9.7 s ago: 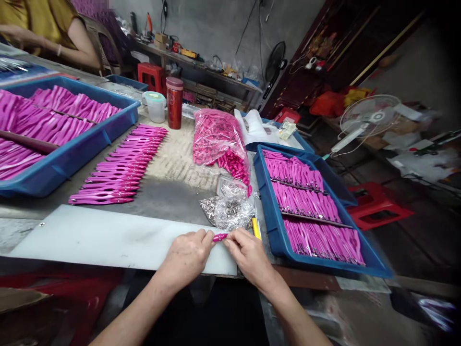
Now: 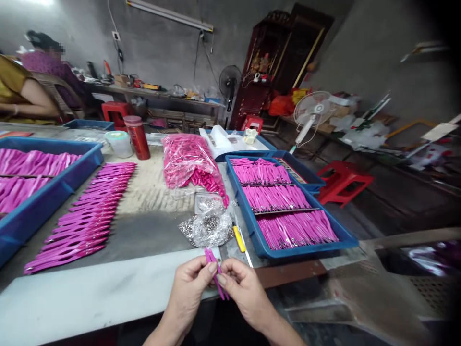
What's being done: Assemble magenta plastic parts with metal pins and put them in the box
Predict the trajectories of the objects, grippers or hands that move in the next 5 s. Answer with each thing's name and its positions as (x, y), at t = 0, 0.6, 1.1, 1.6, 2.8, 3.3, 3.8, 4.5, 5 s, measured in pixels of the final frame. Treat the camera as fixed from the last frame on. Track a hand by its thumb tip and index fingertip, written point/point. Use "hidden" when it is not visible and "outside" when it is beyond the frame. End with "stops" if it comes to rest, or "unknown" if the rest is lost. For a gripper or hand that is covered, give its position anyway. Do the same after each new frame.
long magenta plastic part: (212, 263) (212, 266) (212, 268) (213, 269) (212, 269) (209, 265) (210, 261) (191, 237) (194, 234)
long magenta plastic part: (220, 283) (219, 285) (218, 286) (219, 287) (218, 289) (216, 284) (216, 281) (193, 244) (195, 236)
left hand: (221, 265)/(220, 274) (220, 269)/(220, 278) (220, 269)/(218, 283) (221, 271)/(218, 285) (221, 269)/(216, 285) (217, 262)/(216, 273) (218, 259)/(216, 269) (194, 238)/(196, 251) (196, 239)/(198, 253)
right hand: (217, 275)/(221, 282) (216, 276)/(220, 286) (215, 277)/(218, 290) (215, 277)/(218, 290) (213, 277)/(219, 289) (211, 272)/(217, 279) (211, 269)/(217, 277) (220, 260)/(222, 268) (221, 261)/(223, 271)

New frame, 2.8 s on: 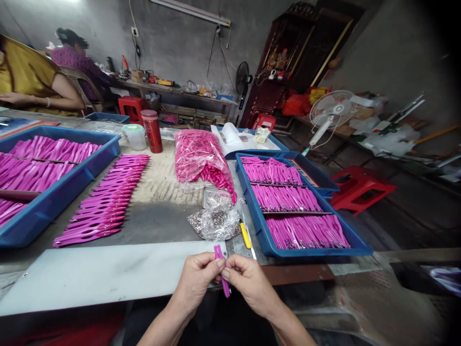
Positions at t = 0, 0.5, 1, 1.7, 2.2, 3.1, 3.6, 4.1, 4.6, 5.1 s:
long magenta plastic part: (219, 259) (217, 255) (218, 252) (200, 228) (203, 225) (190, 225) (197, 226) (206, 228) (196, 226) (222, 270)
long magenta plastic part: (224, 279) (222, 274) (223, 271) (201, 235) (204, 227) (195, 233) (199, 233) (206, 229) (199, 236) (223, 271)
left hand: (227, 260)/(222, 275) (224, 253)/(222, 264) (225, 251)/(223, 260) (203, 229)/(204, 241) (205, 230)/(206, 243) (193, 220)/(194, 225) (201, 225)/(200, 233) (207, 230)/(207, 242) (200, 224)/(199, 231) (224, 275)/(215, 296)
right hand: (220, 267)/(225, 279) (219, 262)/(223, 269) (219, 259)/(223, 268) (227, 252)/(228, 260) (227, 253)/(229, 263) (228, 257)/(229, 266) (227, 257)/(228, 268) (227, 256)/(228, 267) (228, 257)/(228, 267) (228, 267)/(232, 277)

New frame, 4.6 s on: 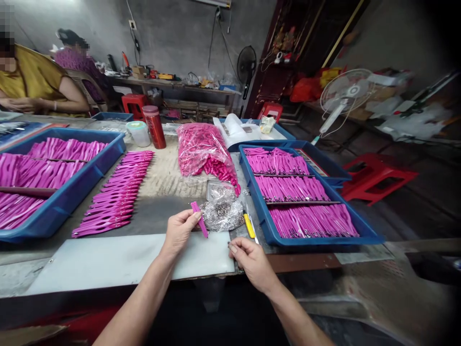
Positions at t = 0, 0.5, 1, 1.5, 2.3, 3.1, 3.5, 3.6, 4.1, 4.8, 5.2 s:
long magenta plastic part: (199, 217) (224, 257) (225, 248) (224, 243) (213, 237) (213, 233) (213, 234) (212, 234) (215, 236) (218, 242) (218, 245)
long magenta plastic part: (202, 226) (225, 258) (227, 249) (224, 244) (214, 238) (214, 234) (214, 235) (213, 235) (216, 237) (219, 244) (219, 245)
small pointed magenta plastic tip: hidden hidden hidden hidden hidden hidden (224, 173) (224, 178) (230, 215) (232, 235) (232, 240)
left hand: (202, 214)/(203, 221) (226, 261)/(218, 280) (230, 249)/(231, 260) (223, 245)/(224, 248) (211, 237)/(214, 238) (211, 234)/(212, 229) (209, 236)/(212, 231) (208, 236)/(212, 231) (213, 241)/(217, 234) (216, 246)/(218, 242) (216, 249)/(217, 244)
right hand: (231, 245)/(231, 255) (230, 254)/(234, 264) (230, 240)/(238, 255) (226, 233)/(230, 247) (219, 228)/(222, 240) (220, 175)/(219, 176) (223, 171)/(223, 173) (225, 176)/(226, 177) (231, 213)/(234, 213) (235, 234)/(235, 233) (235, 239)/(236, 238)

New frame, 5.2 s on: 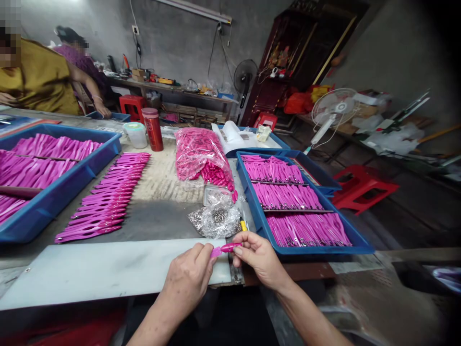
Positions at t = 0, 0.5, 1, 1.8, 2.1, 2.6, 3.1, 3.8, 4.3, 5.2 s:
long magenta plastic part: (215, 253) (215, 255) (216, 259) (218, 262) (218, 263) (217, 260) (207, 249) stops
small pointed magenta plastic tip: (230, 248) (229, 252) (226, 256) (227, 260) (226, 261) (225, 258) (214, 247) stops
left hand: (213, 257)/(214, 252) (214, 260)/(215, 255) (215, 264)/(218, 257) (218, 266)/(220, 262) (216, 267)/(219, 263) (214, 264)/(217, 261) (206, 251)/(207, 248) (204, 251)/(205, 252) stops
right hand: (234, 247)/(234, 246) (233, 251)/(234, 250) (229, 255)/(230, 255) (226, 264)/(221, 264) (225, 264)/(219, 265) (223, 262)/(217, 258) (228, 227)/(222, 226) (221, 218)/(220, 223) stops

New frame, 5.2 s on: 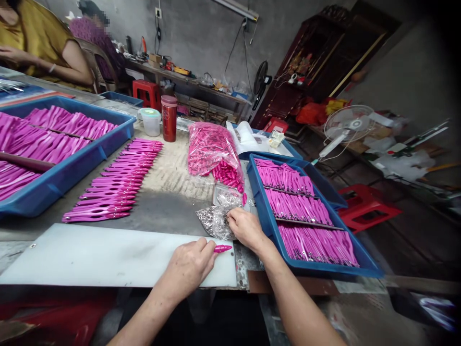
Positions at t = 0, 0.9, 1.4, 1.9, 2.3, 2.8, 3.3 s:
right hand: (230, 216)/(228, 221) (226, 244)/(230, 254) (225, 245)/(227, 255) (224, 245)/(225, 253) (230, 227)/(227, 230) (230, 217)/(229, 222) (230, 218)/(228, 220)

